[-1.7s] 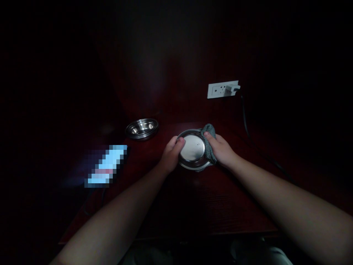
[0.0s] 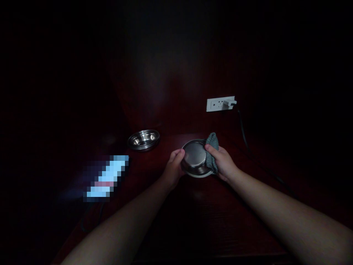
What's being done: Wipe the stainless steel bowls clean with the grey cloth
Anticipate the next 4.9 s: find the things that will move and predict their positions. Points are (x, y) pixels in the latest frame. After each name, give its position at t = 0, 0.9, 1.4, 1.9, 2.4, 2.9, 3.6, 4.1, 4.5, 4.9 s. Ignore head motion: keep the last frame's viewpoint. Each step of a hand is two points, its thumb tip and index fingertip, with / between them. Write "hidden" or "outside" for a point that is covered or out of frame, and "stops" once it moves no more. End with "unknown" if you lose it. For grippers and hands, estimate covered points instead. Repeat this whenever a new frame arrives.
grey cloth: (212, 151) (208, 153) (207, 155) (207, 155) (211, 154) (212, 153) (212, 156) stops
left hand: (184, 149)/(185, 149) (205, 174)/(183, 143) (204, 172)/(183, 143) (202, 173)/(185, 142) (203, 172)/(181, 140) (190, 153)/(191, 151) (193, 153)/(189, 149) (193, 154)/(189, 149) (193, 155)/(189, 149) (194, 157)/(190, 151)
right hand: (205, 145)/(202, 148) (199, 150)/(197, 149) (210, 143)/(201, 149) (204, 145)/(198, 152) (207, 142)/(202, 148) (208, 142)/(203, 148) (207, 144)/(200, 148) stops

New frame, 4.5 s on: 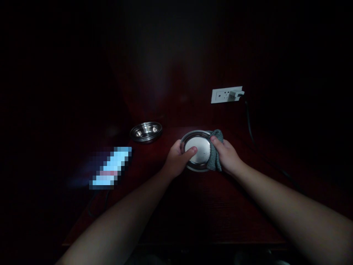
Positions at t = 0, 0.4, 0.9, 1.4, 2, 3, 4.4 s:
stainless steel bowl: (197, 151) (198, 153) (199, 154) (201, 146) (201, 148) (200, 152) (203, 160)
left hand: (196, 148)/(192, 142) (197, 150)/(193, 144) (199, 152)/(195, 144) (197, 149)/(196, 144) (196, 146)/(193, 142) (195, 147)/(190, 143) (200, 154)/(197, 151)
right hand: (210, 137)/(202, 142) (209, 136)/(204, 145) (210, 137)/(203, 143) (217, 133)/(209, 135) (214, 134)/(206, 136) (211, 134)/(206, 141) (206, 139)/(204, 148)

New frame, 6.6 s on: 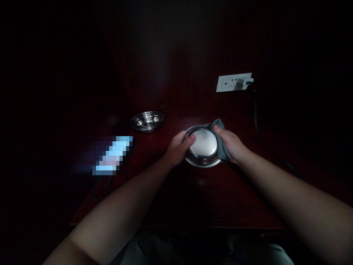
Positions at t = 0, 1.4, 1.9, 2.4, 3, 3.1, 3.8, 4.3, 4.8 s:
stainless steel bowl: (203, 146) (204, 140) (205, 135) (203, 138) (203, 140) (203, 140) (203, 148) stops
left hand: (195, 135)/(195, 138) (187, 130)/(195, 136) (197, 136)/(197, 136) (198, 137)/(196, 135) (199, 138)/(197, 135) (199, 138)/(197, 135) (201, 141)/(199, 138) (201, 141)/(199, 139) (199, 138)/(197, 141)
right hand: (213, 125)/(206, 134) (219, 122)/(212, 127) (220, 121)/(212, 127) (216, 124)/(210, 133) (215, 124)/(211, 133) (215, 124)/(210, 133) (209, 129)/(206, 138) stops

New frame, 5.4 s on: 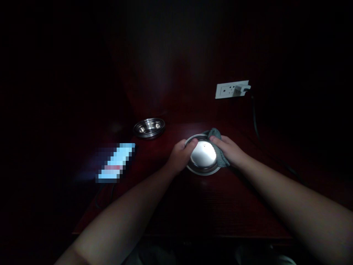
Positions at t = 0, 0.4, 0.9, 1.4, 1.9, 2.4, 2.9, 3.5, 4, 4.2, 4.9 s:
stainless steel bowl: (202, 155) (200, 151) (200, 151) (202, 152) (204, 142) (203, 146) (205, 153) (205, 147) (205, 147) (205, 147) (203, 151)
grey cloth: (218, 147) (213, 145) (215, 146) (216, 147) (222, 139) (220, 144) (219, 146) (221, 143) (222, 143) (221, 144) (219, 146)
left hand: (197, 140)/(197, 147) (192, 136)/(194, 145) (188, 135)/(193, 144) (191, 136)/(194, 145) (201, 148)/(197, 141) (199, 144)/(197, 140) (202, 145)/(200, 144) (199, 145)/(195, 141) (197, 143)/(196, 142) stops
right hand: (208, 138)/(203, 143) (202, 145)/(203, 137) unknown

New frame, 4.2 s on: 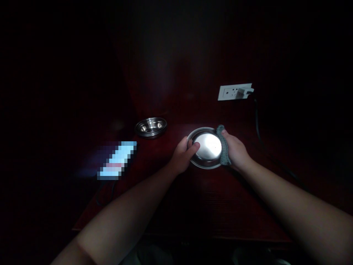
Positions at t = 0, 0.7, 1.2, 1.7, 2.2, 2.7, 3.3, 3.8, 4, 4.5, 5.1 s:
stainless steel bowl: (207, 148) (205, 152) (205, 156) (206, 151) (207, 144) stops
left hand: (199, 142)/(198, 142) (198, 141)/(198, 144) (197, 141)/(197, 147) (190, 138)/(195, 145) stops
right hand: (222, 128)/(212, 137) (217, 130)/(210, 139) (214, 133)/(207, 143) (219, 130)/(212, 138) (227, 125)/(217, 133) (224, 126)/(215, 134) stops

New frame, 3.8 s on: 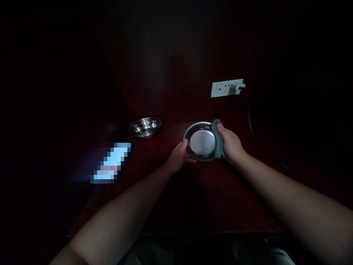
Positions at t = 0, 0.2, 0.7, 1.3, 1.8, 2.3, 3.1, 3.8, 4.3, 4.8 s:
stainless steel bowl: (201, 141) (201, 141) (201, 142) (201, 141) (199, 145) (198, 147) (199, 152) (199, 152) (199, 153) (202, 141)
grey cloth: (218, 138) (217, 138) (218, 139) (218, 138) (215, 142) (213, 143) (212, 145) (213, 145) (213, 146) (219, 139)
right hand: (217, 123)/(211, 133) (218, 123)/(211, 132) (217, 123)/(210, 132) (217, 123)/(210, 132) (212, 126)/(207, 137) (210, 128)/(206, 139) (208, 130)/(201, 140) (207, 131)/(203, 141) (206, 131)/(204, 141) (218, 122)/(208, 132)

